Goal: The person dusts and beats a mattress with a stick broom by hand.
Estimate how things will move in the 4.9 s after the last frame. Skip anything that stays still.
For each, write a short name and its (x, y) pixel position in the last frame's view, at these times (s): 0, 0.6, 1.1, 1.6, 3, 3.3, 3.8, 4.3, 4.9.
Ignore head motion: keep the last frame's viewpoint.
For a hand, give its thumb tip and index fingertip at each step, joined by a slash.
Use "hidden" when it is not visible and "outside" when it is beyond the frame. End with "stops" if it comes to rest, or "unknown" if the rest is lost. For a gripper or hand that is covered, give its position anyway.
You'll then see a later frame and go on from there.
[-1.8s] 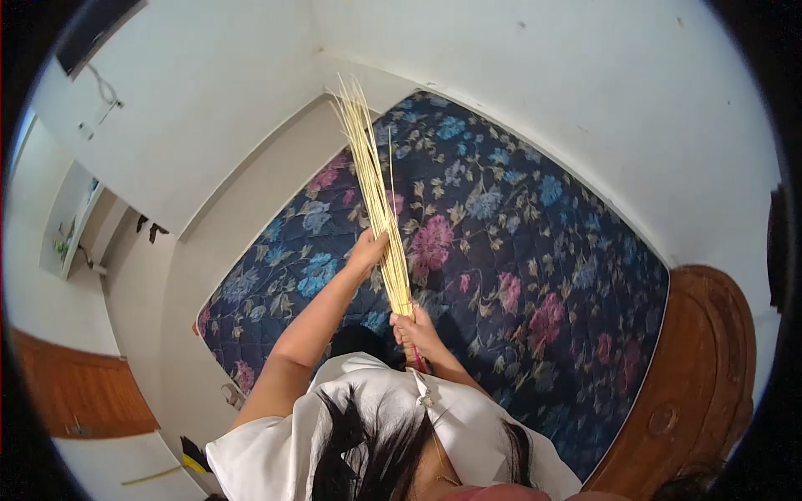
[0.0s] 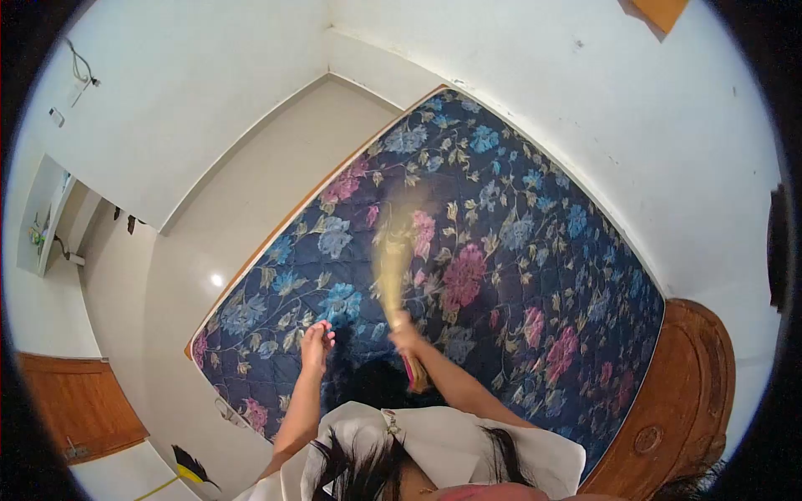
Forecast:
straw stick broom with pink handle: (392, 282) (465, 257) (518, 228) (435, 346) (608, 289) (465, 269) (369, 238) (385, 224) (550, 175)
left hand: (320, 324)/(324, 323) (278, 284)/(282, 282) (306, 277)/(311, 275) (427, 298)/(425, 296) (488, 286)/(488, 286) (447, 283)/(448, 282) (340, 242)/(342, 239) (288, 210)/(292, 207) (336, 119)/(338, 119)
right hand: (390, 331)/(397, 311) (422, 287)/(436, 278) (509, 297)/(527, 278) (472, 346)/(460, 326) (591, 287)/(596, 292) (500, 301)/(492, 277) (406, 266)/(400, 240) (432, 257)/(429, 229) (518, 190)/(516, 199)

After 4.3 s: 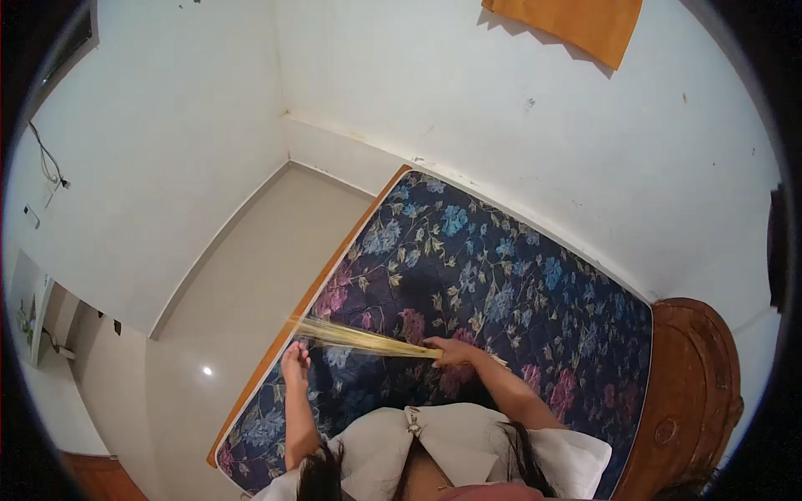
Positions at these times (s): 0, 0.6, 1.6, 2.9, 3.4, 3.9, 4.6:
straw stick broom with pink handle: (386, 344) (521, 247) (515, 266) (403, 225) (380, 204) (373, 118) (314, 185)
left hand: (295, 346)/(297, 342) (322, 259)/(323, 257) (422, 235)/(414, 238) (238, 234)/(245, 238) (239, 190)/(246, 196) (272, 158)/(280, 159) (287, 144)/(290, 146)
right hand: (433, 365)/(425, 340) (494, 270)/(494, 279) (483, 267)/(481, 271) (369, 237)/(373, 244) (346, 216)/(347, 224) (341, 141)/(351, 146) (297, 207)/(303, 210)

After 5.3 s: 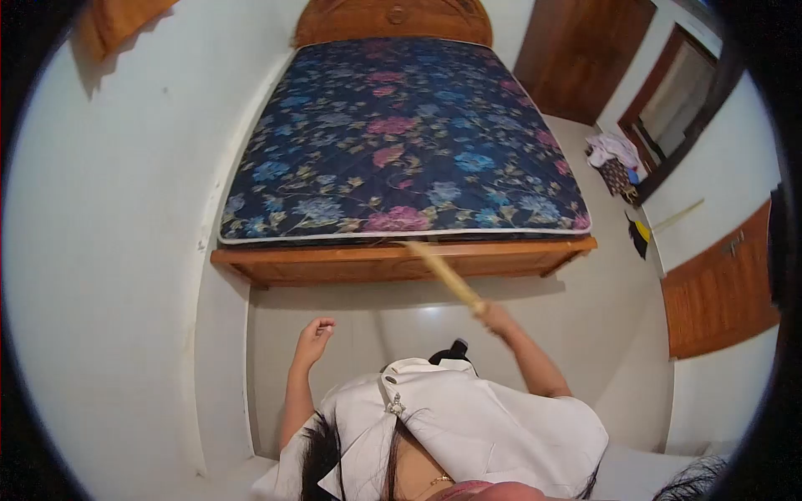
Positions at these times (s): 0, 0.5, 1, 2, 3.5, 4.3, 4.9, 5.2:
straw stick broom with pink handle: (457, 286) (656, 315) (627, 227) (619, 170) (594, 152) (594, 178) (596, 178) (638, 191)
left hand: (330, 328)/(331, 324) (468, 288)/(467, 285) (545, 274)/(543, 271) (570, 180)/(568, 181) (598, 165)/(594, 165) (584, 174)/(582, 175) (607, 181)/(604, 181) (626, 181)/(623, 182)
right hand: (476, 313)/(478, 312) (632, 313)/(631, 317) (618, 261)/(619, 260) (618, 197)/(620, 197) (597, 168)/(594, 173) (598, 194)/(597, 197) (605, 198)/(603, 199) (633, 190)/(634, 193)

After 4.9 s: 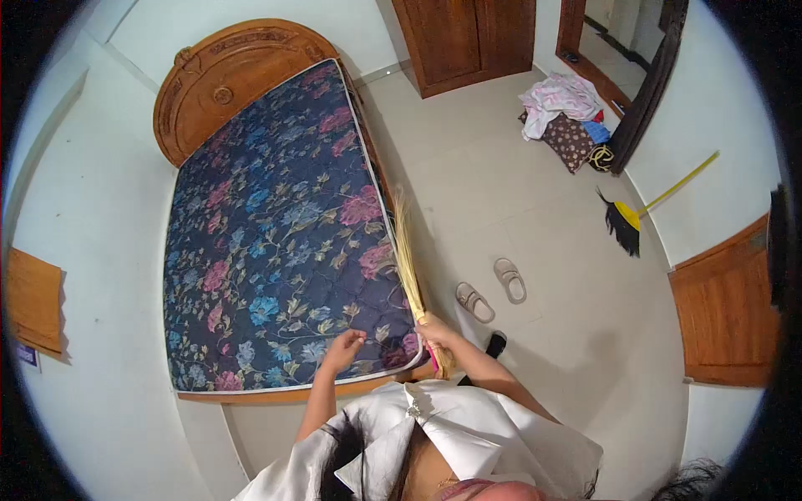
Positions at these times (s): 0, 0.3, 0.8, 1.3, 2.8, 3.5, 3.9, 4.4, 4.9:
straw stick broom with pink handle: (410, 282) (538, 251) (492, 212) (466, 188) (395, 61) (344, 138) (452, 150) (575, 188) (611, 209)
left hand: (364, 340)/(365, 336) (412, 328)/(412, 324) (408, 312)/(407, 311) (383, 240)/(383, 240) (355, 134)/(355, 137) (353, 131)/(350, 133) (441, 152)/(438, 156) (557, 199)/(550, 197) (589, 217)/(584, 219)
right hand: (425, 318)/(427, 317) (517, 260)/(526, 260) (494, 249)/(498, 242) (437, 211)/(442, 212) (389, 75)/(396, 74) (372, 100)/(371, 112) (409, 101)/(420, 115) (505, 129)/(512, 139) (551, 148)/(551, 151)

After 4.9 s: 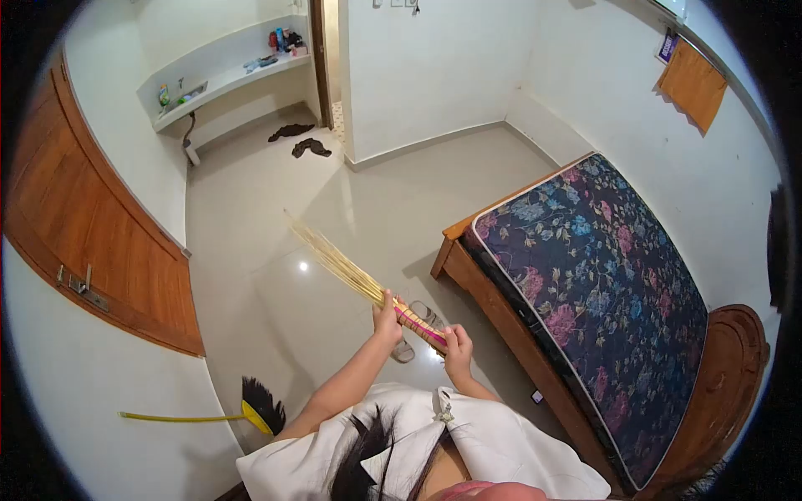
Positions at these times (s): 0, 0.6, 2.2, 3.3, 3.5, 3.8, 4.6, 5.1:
straw stick broom with pink handle: (370, 291) (447, 255) (555, 338) (622, 430) (642, 437) (641, 329) (668, 407) (666, 366)
left hand: (389, 291)/(390, 296) (455, 280)/(458, 280) (578, 289)/(574, 281) (631, 276)/(626, 283) (636, 288)/(631, 294) (649, 295)/(646, 298) (658, 322)/(657, 318) (665, 331)/(667, 327)
right hand: (449, 330)/(444, 337) (466, 341)/(471, 328) (562, 366)/(563, 354) (583, 421)/(580, 423) (636, 429)/(634, 429) (635, 354)/(634, 354) (656, 400)/(655, 403) (654, 383)/(652, 384)

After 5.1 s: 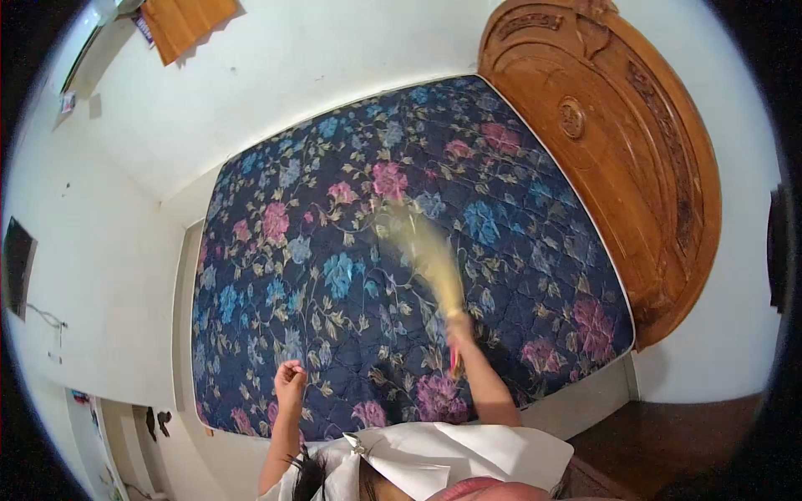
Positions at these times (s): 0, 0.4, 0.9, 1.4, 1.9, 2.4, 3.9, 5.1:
straw stick broom with pink handle: (444, 278) (371, 342) (407, 312) (524, 391) (583, 432) (372, 298) (269, 410) (292, 482)
left hand: (303, 372)/(298, 365) (330, 376)/(328, 368) (335, 385)/(335, 378) (326, 396)/(326, 390) (307, 404)/(308, 402) (325, 390)/(328, 391) (274, 486)/(277, 484) outside
right hand: (449, 322)/(449, 324) (409, 361)/(409, 353) (421, 357)/(426, 350) (484, 410)/(488, 409) (515, 436)/(533, 434) (415, 339)/(417, 317) (298, 432)/(296, 421) (321, 496)/(319, 487)

